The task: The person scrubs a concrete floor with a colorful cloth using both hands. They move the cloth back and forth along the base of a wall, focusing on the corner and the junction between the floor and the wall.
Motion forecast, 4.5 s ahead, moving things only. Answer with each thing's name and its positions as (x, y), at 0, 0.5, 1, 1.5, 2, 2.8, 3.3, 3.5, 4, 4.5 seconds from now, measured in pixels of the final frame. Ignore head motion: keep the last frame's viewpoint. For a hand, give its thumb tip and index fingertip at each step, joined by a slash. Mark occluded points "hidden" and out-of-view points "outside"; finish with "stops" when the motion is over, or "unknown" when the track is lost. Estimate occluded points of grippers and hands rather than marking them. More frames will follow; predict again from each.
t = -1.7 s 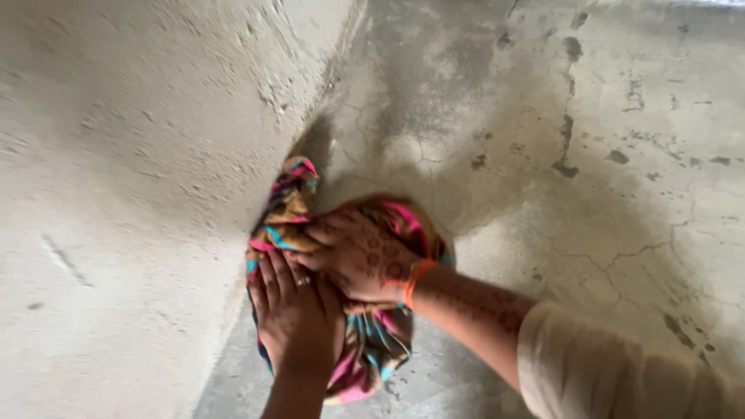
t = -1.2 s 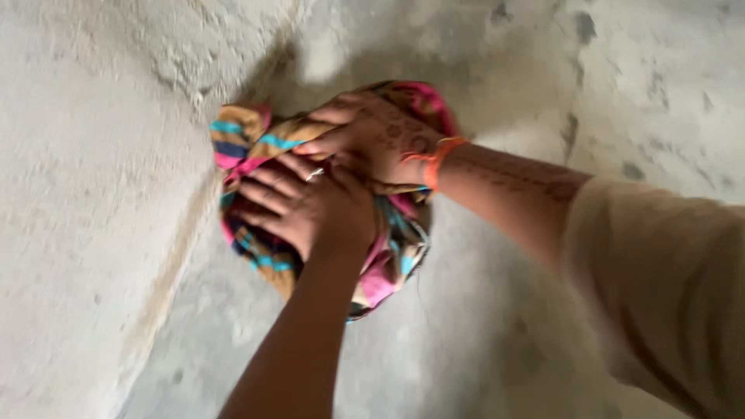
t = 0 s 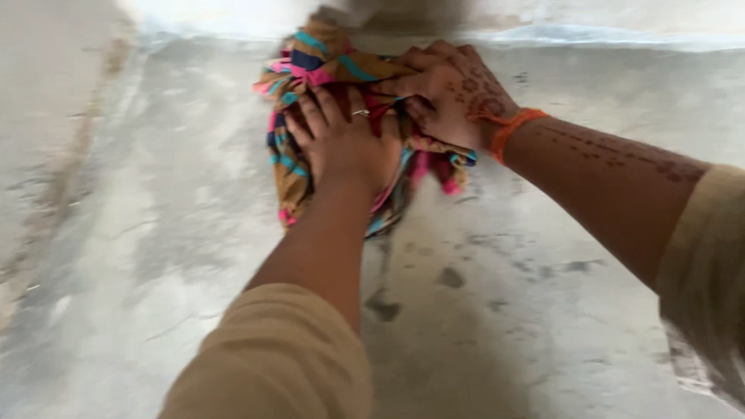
colorful striped cloth: (355, 116) (473, 124) (654, 187) outside outside (700, 174) (696, 131) (698, 126) (692, 112) (690, 110)
left hand: (390, 119)/(346, 87) (518, 134)/(473, 89) (691, 213)/(670, 151) outside outside (691, 136)/(684, 99) (689, 88)/(678, 58) (685, 83)/(672, 63) (698, 41)/(666, 56) (695, 32)/(657, 53)
right hand: (416, 97)/(383, 85) (534, 114)/(514, 92) (728, 207)/(714, 178) outside outside (720, 144)/(729, 119) (700, 94)/(705, 74) (693, 86)/(713, 67) (680, 60)/(709, 40) (687, 48)/(704, 27)

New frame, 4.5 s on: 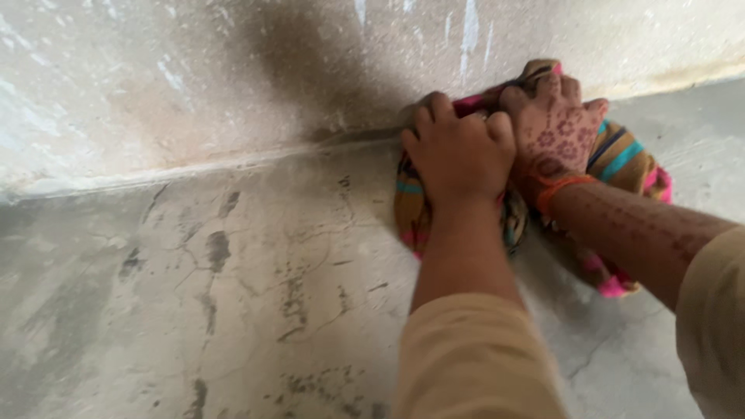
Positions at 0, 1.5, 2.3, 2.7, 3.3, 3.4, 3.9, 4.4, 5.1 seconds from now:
colorful striped cloth: (524, 175) outside outside outside outside (2, 377) (3, 353) (9, 411) outside
left hand: (488, 115)/(474, 132) outside/(232, 343) outside outside outside outside outside (10, 415)/outside outside
right hand: (505, 121)/(512, 101) (236, 416)/(244, 325) outside outside outside outside outside outside outside

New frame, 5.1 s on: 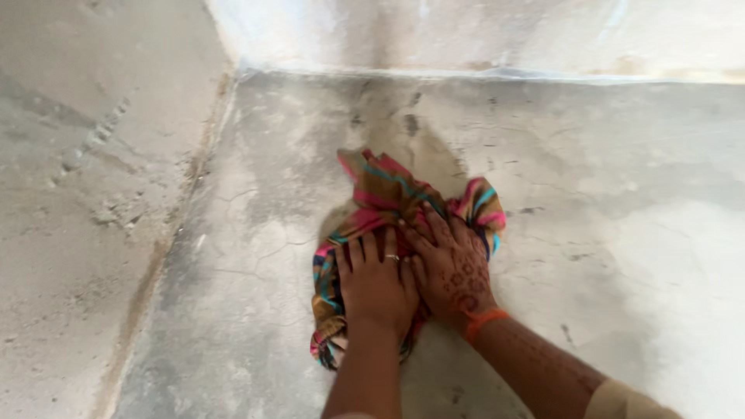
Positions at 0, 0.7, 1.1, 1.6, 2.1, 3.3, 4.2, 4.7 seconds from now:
colorful striped cloth: (398, 250) (444, 274) (438, 262) (425, 220) (421, 191) (416, 167) (419, 131) (416, 114)
left hand: (408, 261)/(385, 226) (440, 305)/(414, 256) (438, 282)/(416, 234) (428, 231)/(404, 193) (423, 206)/(396, 169) (419, 175)/(391, 142) (414, 133)/(395, 103) (413, 114)/(395, 87)
right hand: (414, 261)/(405, 221) (458, 295)/(452, 250) (449, 273)/(445, 229) (436, 221)/(431, 182) (428, 194)/(423, 162) (425, 167)/(418, 138) (423, 125)/(419, 101) (424, 106)/(419, 83)

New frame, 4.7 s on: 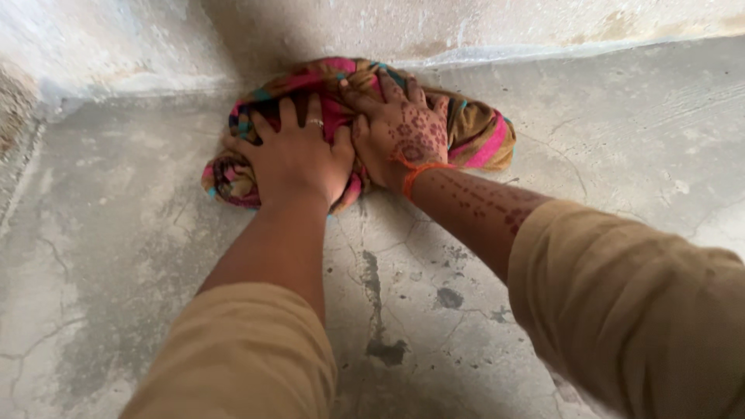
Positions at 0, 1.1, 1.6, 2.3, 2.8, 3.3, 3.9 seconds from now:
colorful striped cloth: (349, 130) (359, 147) (493, 292) (628, 382) (604, 347) (564, 263) (550, 233)
left hand: (345, 132)/(308, 95) (368, 176)/(340, 135) (520, 375)/(475, 281) outside/(600, 337) (602, 346)/(564, 280) (569, 261)/(531, 209) (549, 230)/(522, 185)
right hand: (358, 117)/(344, 84) (371, 166)/(360, 129) (526, 352)/(507, 278) outside/(653, 340) (626, 339)/(622, 261) (582, 251)/(576, 193) (566, 219)/(554, 174)

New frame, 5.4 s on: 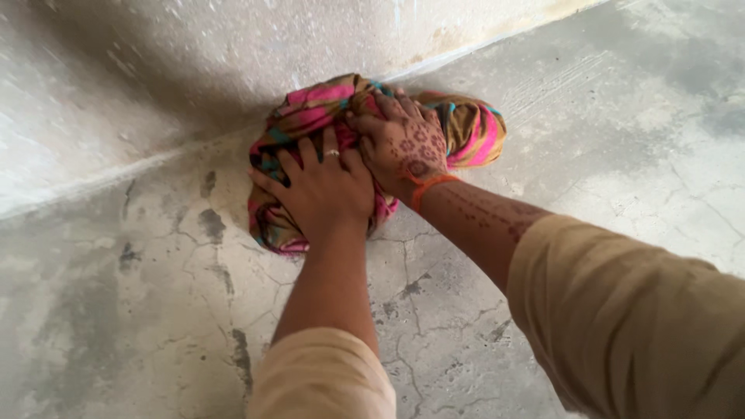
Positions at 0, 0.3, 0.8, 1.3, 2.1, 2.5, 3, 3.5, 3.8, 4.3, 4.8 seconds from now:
colorful striped cloth: (355, 154) (361, 172) (391, 262) (360, 371) outside outside (173, 396) (163, 382) (155, 363) (133, 282) (111, 237)
left hand: (345, 151)/(325, 127) (356, 181)/(329, 150) (388, 288)/(351, 246) (349, 415)/(309, 358) outside outside/(126, 411) (141, 412)/(105, 362) (126, 403)/(94, 349) (121, 382)/(88, 333) (85, 291)/(66, 253) (69, 239)/(54, 207)
right hand: (358, 139)/(351, 116) (369, 167)/(362, 141) (397, 272)/(386, 228) (366, 400)/(357, 344) outside outside/(127, 380) (149, 396)/(130, 328) (133, 377)/(117, 308) (125, 364)/(113, 297) (106, 273)/(98, 218) (75, 230)/(73, 171)

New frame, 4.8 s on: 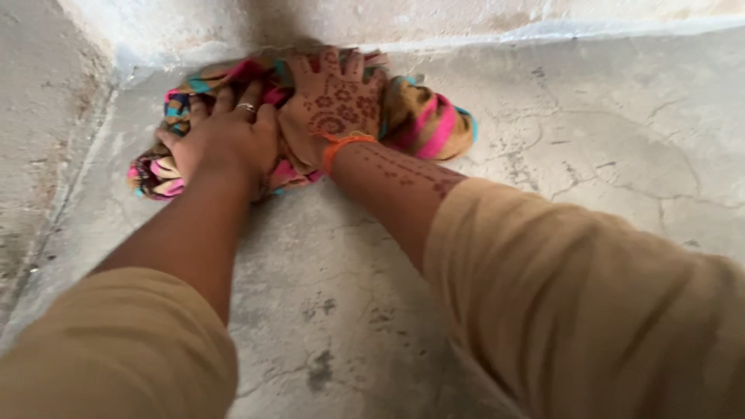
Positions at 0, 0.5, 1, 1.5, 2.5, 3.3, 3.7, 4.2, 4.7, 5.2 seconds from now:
colorful striped cloth: (297, 122) (288, 118) (309, 174) (383, 279) outside outside outside outside outside outside
left hand: (267, 108)/(255, 78) (268, 111)/(253, 78) (301, 183)/(284, 158) (380, 314)/(353, 252) outside/(690, 394) outside outside outside outside outside
right hand: (278, 100)/(295, 41) (285, 106)/(308, 38) (313, 177)/(300, 102) (401, 298)/(371, 217) outside outside outside outside outside outside

